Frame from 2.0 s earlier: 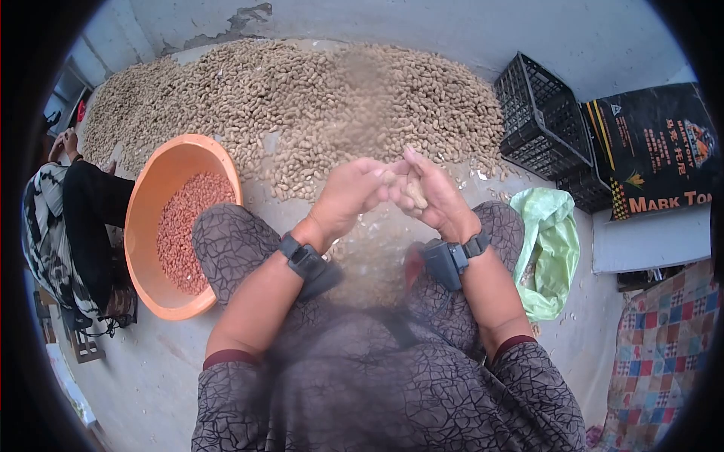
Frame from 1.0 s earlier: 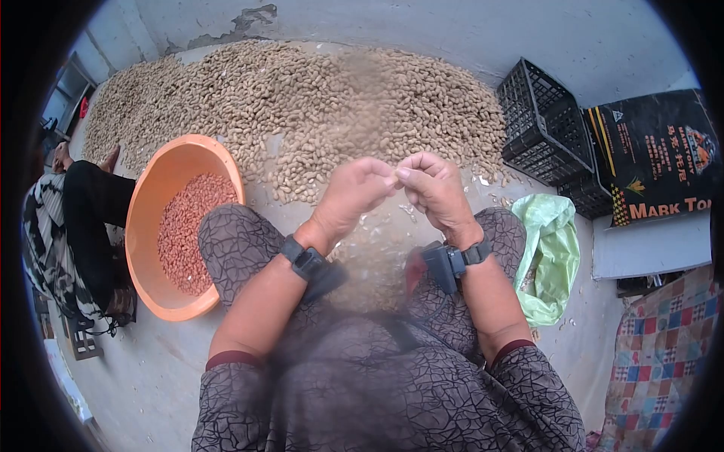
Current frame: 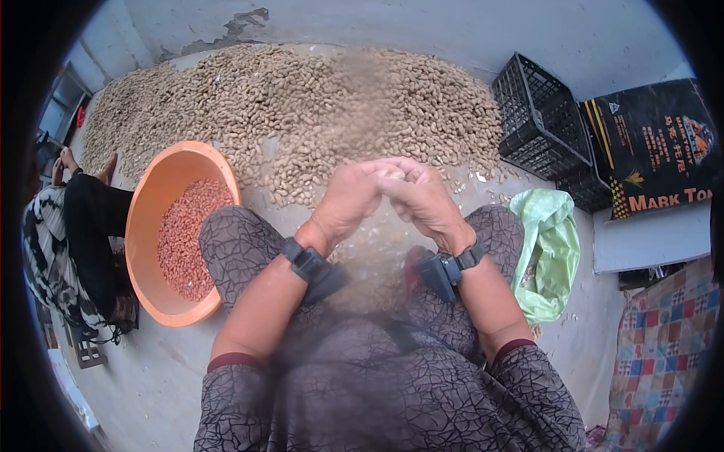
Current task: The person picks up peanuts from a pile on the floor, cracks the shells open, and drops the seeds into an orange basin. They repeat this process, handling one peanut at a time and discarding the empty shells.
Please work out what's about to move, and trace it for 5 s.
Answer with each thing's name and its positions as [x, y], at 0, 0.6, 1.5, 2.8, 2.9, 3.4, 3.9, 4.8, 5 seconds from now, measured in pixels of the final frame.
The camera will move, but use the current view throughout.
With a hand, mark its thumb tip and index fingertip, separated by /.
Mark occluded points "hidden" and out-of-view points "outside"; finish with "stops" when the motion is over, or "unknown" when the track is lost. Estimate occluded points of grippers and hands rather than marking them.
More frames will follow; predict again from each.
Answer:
peanut pod: [393, 175] [388, 172] [371, 158] [390, 171] [389, 171] hidden hidden [390, 153] [394, 156]
left hand: [394, 172]/[400, 174] [400, 178]/[410, 179] [358, 152]/[372, 152] [406, 171]/[420, 166] [405, 173]/[419, 167] [398, 189]/[417, 174] [409, 177]/[416, 185] [383, 153]/[396, 167] [385, 155]/[397, 171]
right hand: [382, 180]/[375, 168] [386, 182]/[371, 173] [397, 152]/[383, 160] [395, 171]/[376, 166] [393, 170]/[375, 165] [396, 169]/[378, 165] [393, 165]/[385, 171] [405, 149]/[396, 156] [407, 156]/[398, 159]

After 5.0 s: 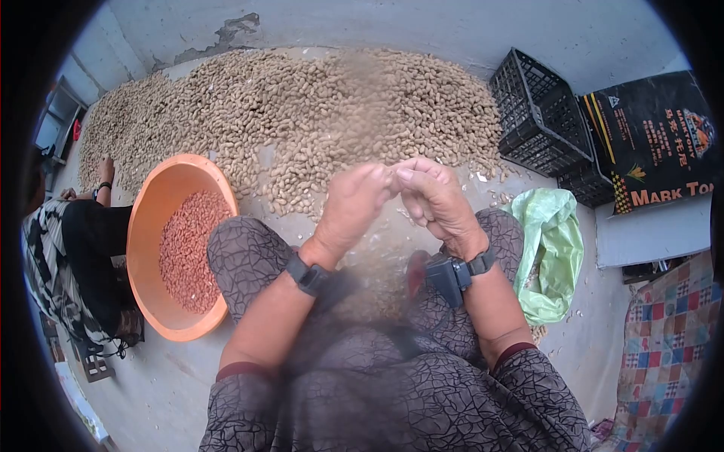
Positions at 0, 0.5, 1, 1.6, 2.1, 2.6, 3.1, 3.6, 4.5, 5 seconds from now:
peanut pod: [391, 171] [394, 179] [396, 183] [382, 180] [376, 178] [374, 185] hidden hidden hidden hidden
left hand: [382, 170]/[395, 185] [391, 179]/[395, 192] [393, 184]/[390, 199] [375, 176]/[387, 191] [365, 171]/[379, 188] [369, 175]/[376, 193] [362, 167]/[373, 188] [384, 184]/[394, 191] [374, 174]/[379, 179] [369, 171]/[382, 182]
right hand: [405, 170]/[395, 173] [402, 180]/[396, 181] [402, 186]/[395, 190] [392, 186]/[386, 187] [383, 182]/[385, 181] [382, 189]/[384, 188] [394, 182]/[391, 186] [413, 156]/[399, 179] [387, 180]/[388, 188] [382, 179]/[385, 185]

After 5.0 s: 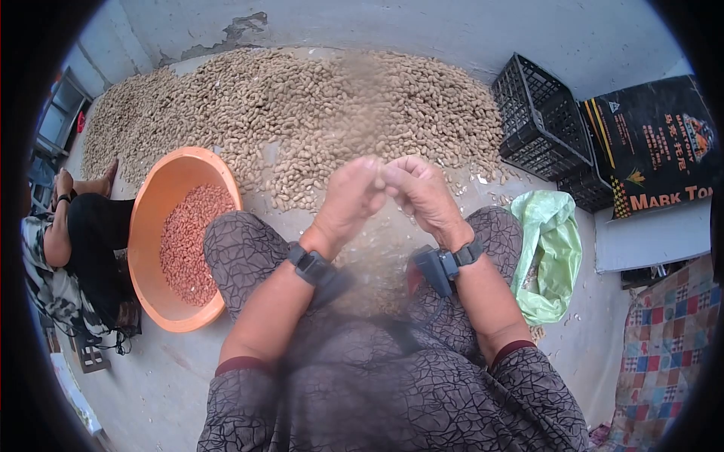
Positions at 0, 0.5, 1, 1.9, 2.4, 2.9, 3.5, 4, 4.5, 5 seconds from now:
peanut pod: [380, 180] hidden hidden [402, 169] [389, 163] [384, 164] [378, 173] [395, 168] hidden hidden
left hand: [373, 162]/[385, 174] [397, 171]/[414, 171] [392, 167]/[410, 176] [394, 181]/[414, 167] [385, 164]/[399, 167] [377, 165]/[388, 162] [374, 165]/[378, 176] [369, 161]/[378, 174] [400, 184]/[409, 183] [381, 166]/[385, 179]
right hand: [385, 170]/[388, 177] [387, 173]/[373, 174] [391, 173]/[372, 172] [393, 175]/[383, 176] [393, 165]/[389, 176] [388, 166]/[390, 176] [383, 183]/[388, 181] [411, 156]/[407, 171] [415, 148]/[391, 179] [397, 171]/[396, 175]

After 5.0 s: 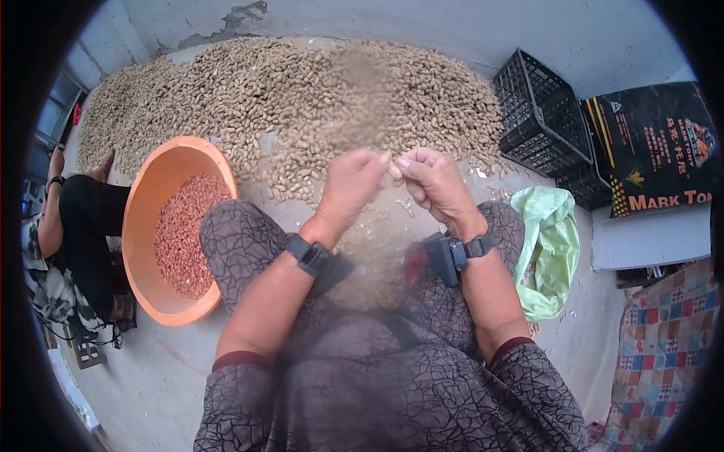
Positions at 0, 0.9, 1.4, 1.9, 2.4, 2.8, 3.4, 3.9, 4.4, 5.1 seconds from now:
peanut pod: [395, 168] [397, 160] [402, 163] [404, 160] [407, 157] [409, 155] [411, 164] [408, 166] [404, 164] [398, 162]
left hand: [384, 157]/[387, 170] [402, 160]/[417, 156] [390, 153]/[411, 165] [404, 179]/[423, 169] [402, 163]/[419, 159] [403, 163]/[422, 154] [412, 173]/[430, 171] [411, 168]/[424, 150] [395, 164]/[413, 162] [395, 161]/[411, 160]
right hand: [400, 162]/[399, 167] [397, 162]/[388, 159] [394, 163]/[381, 168] [401, 160]/[380, 164] [402, 163]/[385, 157] [407, 154]/[390, 156] [408, 158]/[388, 159] [412, 152]/[391, 150] [397, 157]/[383, 165] [403, 154]/[386, 151]

